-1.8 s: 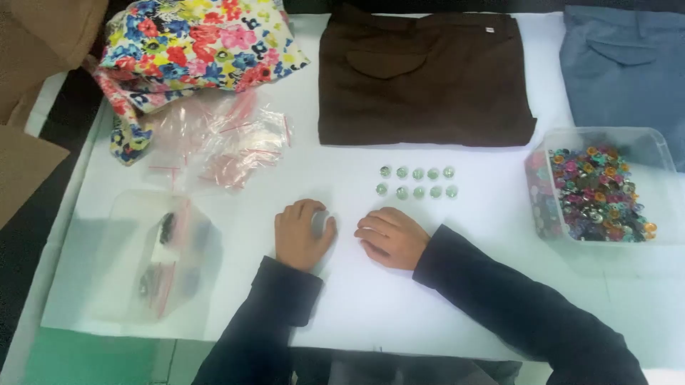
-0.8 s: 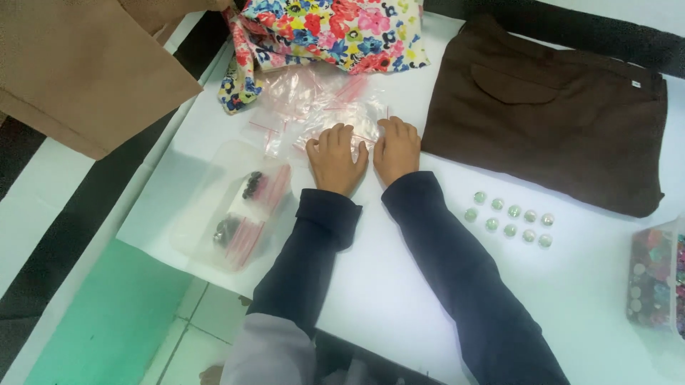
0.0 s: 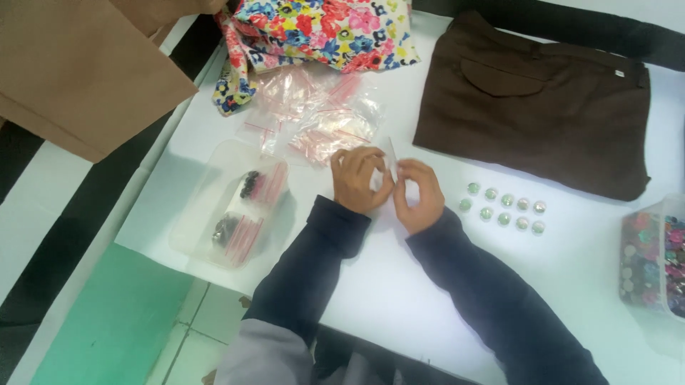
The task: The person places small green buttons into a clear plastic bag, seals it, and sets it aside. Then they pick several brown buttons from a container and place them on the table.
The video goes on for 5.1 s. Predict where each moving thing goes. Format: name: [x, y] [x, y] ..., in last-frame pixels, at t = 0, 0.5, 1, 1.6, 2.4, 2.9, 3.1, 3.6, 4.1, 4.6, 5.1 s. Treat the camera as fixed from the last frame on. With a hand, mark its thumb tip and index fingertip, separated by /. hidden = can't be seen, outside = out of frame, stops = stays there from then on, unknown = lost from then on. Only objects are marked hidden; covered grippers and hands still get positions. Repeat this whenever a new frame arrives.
small clear zip bag: [387, 163] [487, 204] [507, 200] [484, 203] [485, 212] [489, 209] [484, 207] [485, 205] [465, 178] [468, 180] [467, 185]
small green button: [464, 204] [464, 204] [464, 204] [464, 204] [464, 204] [464, 204] [464, 204] [464, 204] [464, 204] [456, 199] [447, 194]
left hand: [388, 169]/[383, 172] [485, 222]/[478, 220] [482, 225]/[483, 219] [494, 212]/[495, 177] [495, 228]/[502, 188] [494, 220]/[505, 187] [491, 216]/[503, 184] [491, 218]/[505, 186] [486, 188]/[475, 152] [488, 195]/[479, 151] [490, 202]/[478, 155]
right hand: [399, 176]/[398, 173] [512, 212]/[508, 219] [535, 221]/[530, 217] [501, 231]/[496, 217] [497, 226]/[508, 218] [501, 224]/[507, 219] [499, 223]/[503, 214] [492, 235]/[495, 213] [487, 227]/[495, 200] [497, 227]/[494, 210] [502, 223]/[508, 204]

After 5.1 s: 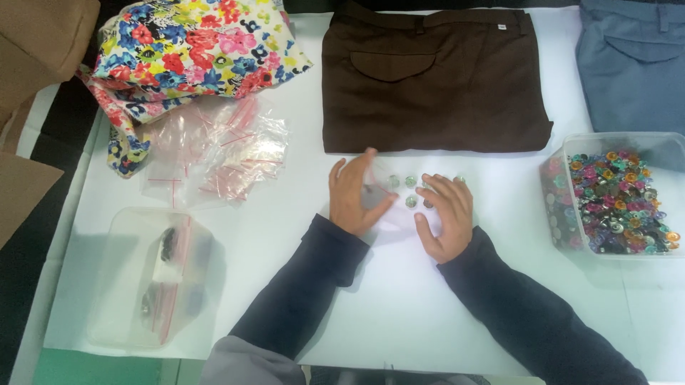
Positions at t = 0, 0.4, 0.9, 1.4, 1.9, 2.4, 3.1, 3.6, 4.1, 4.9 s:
small clear zip bag: [371, 184] [335, 178] [396, 202] [358, 180] [376, 186] [386, 199] [379, 187] [398, 202] [360, 181] [396, 204]
small green button: [411, 181] [411, 181] [411, 181] [411, 181] [412, 204] hidden hidden hidden hidden hidden
small green button: [429, 183] [429, 183] [429, 183] [429, 183] [429, 183] [429, 183] [429, 183] [429, 183] [423, 190] [413, 204]
left hand: [398, 195]/[372, 152] [325, 181]/[317, 142] [415, 222]/[411, 179] [378, 179]/[347, 144] [400, 198]/[374, 153] [409, 215]/[394, 169] [402, 200]/[376, 158] [417, 222]/[412, 176] [385, 183]/[349, 147] [415, 221]/[410, 176]
right hand: [416, 212]/[415, 191] [409, 208]/[406, 200] [432, 204]/[430, 203] [409, 206]/[408, 183] [414, 204]/[411, 201] [427, 207]/[417, 191] [429, 199]/[421, 198] [419, 203]/[415, 205] [417, 200]/[416, 190] [419, 206]/[419, 198]

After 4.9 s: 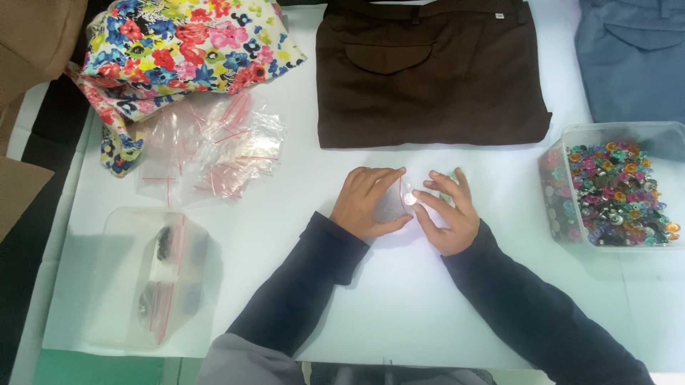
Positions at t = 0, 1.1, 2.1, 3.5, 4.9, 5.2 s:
small clear zip bag: [392, 200] [420, 199] [394, 179] [411, 194] [416, 200] [395, 182]
small green button: [453, 176] [453, 176] [453, 176] [453, 176] [435, 196] hidden
left hand: [411, 216]/[405, 171] [437, 218]/[432, 171] [417, 186]/[388, 148] [431, 212]/[418, 166] [434, 219]/[433, 178] [416, 193]/[389, 155]
right hand: [415, 201]/[415, 193] [445, 198]/[452, 194] [441, 198]/[438, 191] [447, 187]/[445, 184] [436, 201]/[444, 195] [456, 191]/[459, 175]

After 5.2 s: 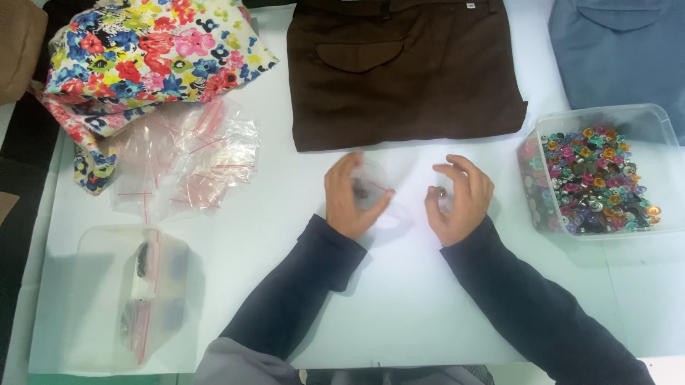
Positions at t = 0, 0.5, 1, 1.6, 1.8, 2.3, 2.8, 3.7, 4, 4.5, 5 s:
small clear zip bag: [369, 182] [386, 192] [392, 198] [405, 197] [416, 191] [417, 182] [416, 188] [413, 192] [418, 186] [415, 193] [409, 201]
small green button: [441, 192] [425, 190] hidden hidden hidden hidden hidden hidden hidden hidden hidden
left hand: [392, 192]/[361, 155] [407, 208]/[389, 165] [407, 216]/[399, 177] [407, 213]/[403, 191] [416, 217]/[405, 190] [399, 193]/[400, 181] [399, 195]/[400, 193] [397, 203]/[396, 198] [403, 203]/[402, 192] [405, 209]/[404, 205] [399, 209]/[398, 207]
right hand: [433, 187]/[434, 170] [419, 195]/[429, 189] [398, 218]/[412, 184] [414, 198]/[417, 179] [411, 195]/[414, 192] [420, 185]/[414, 185] [405, 202]/[406, 188] [400, 203]/[403, 192] [407, 198]/[408, 187] [407, 202]/[411, 194] [403, 208]/[402, 198]

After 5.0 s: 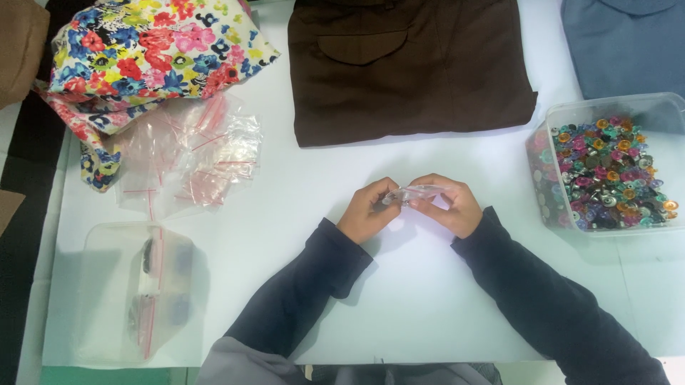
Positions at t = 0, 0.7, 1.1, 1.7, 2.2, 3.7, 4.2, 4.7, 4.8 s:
small clear zip bag: [413, 195] [426, 177] [415, 172] [419, 170] [419, 173] [415, 182] stops
left hand: [402, 203]/[401, 201] [413, 203]/[411, 194] [412, 200]/[406, 200] [408, 194]/[406, 182] [405, 194]/[407, 188] [409, 202]/[408, 192] [413, 207]/[411, 192] stops
right hand: [406, 202]/[406, 192] [423, 184]/[422, 185] [416, 194]/[417, 178] [423, 183]/[425, 179] [418, 189]/[417, 186] [412, 195]/[411, 191] [415, 191]/[415, 187] [418, 191]/[417, 185] [421, 188]/[414, 180]

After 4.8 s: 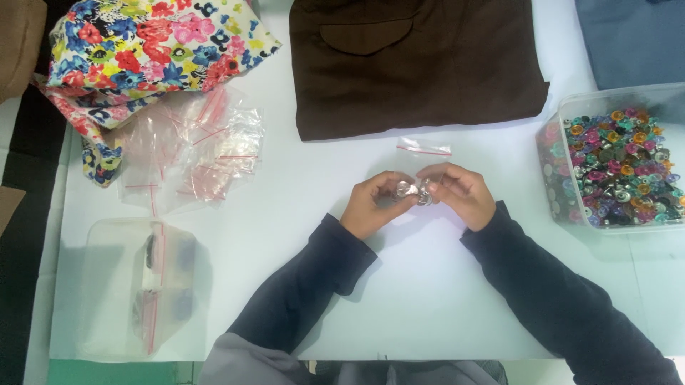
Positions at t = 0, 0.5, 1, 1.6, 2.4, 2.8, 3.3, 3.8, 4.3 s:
small clear zip bag: [420, 173] [416, 174] [423, 165] [428, 173] [424, 176] [422, 170] [414, 183] [416, 196] [412, 193]
left hand: [417, 201]/[414, 182] [413, 196]/[409, 187] [406, 182]/[407, 172] [412, 193]/[409, 181] [409, 189]/[411, 181] [401, 184]/[404, 172] [402, 182]/[402, 185] [404, 188]/[403, 194] [393, 174]/[396, 169]

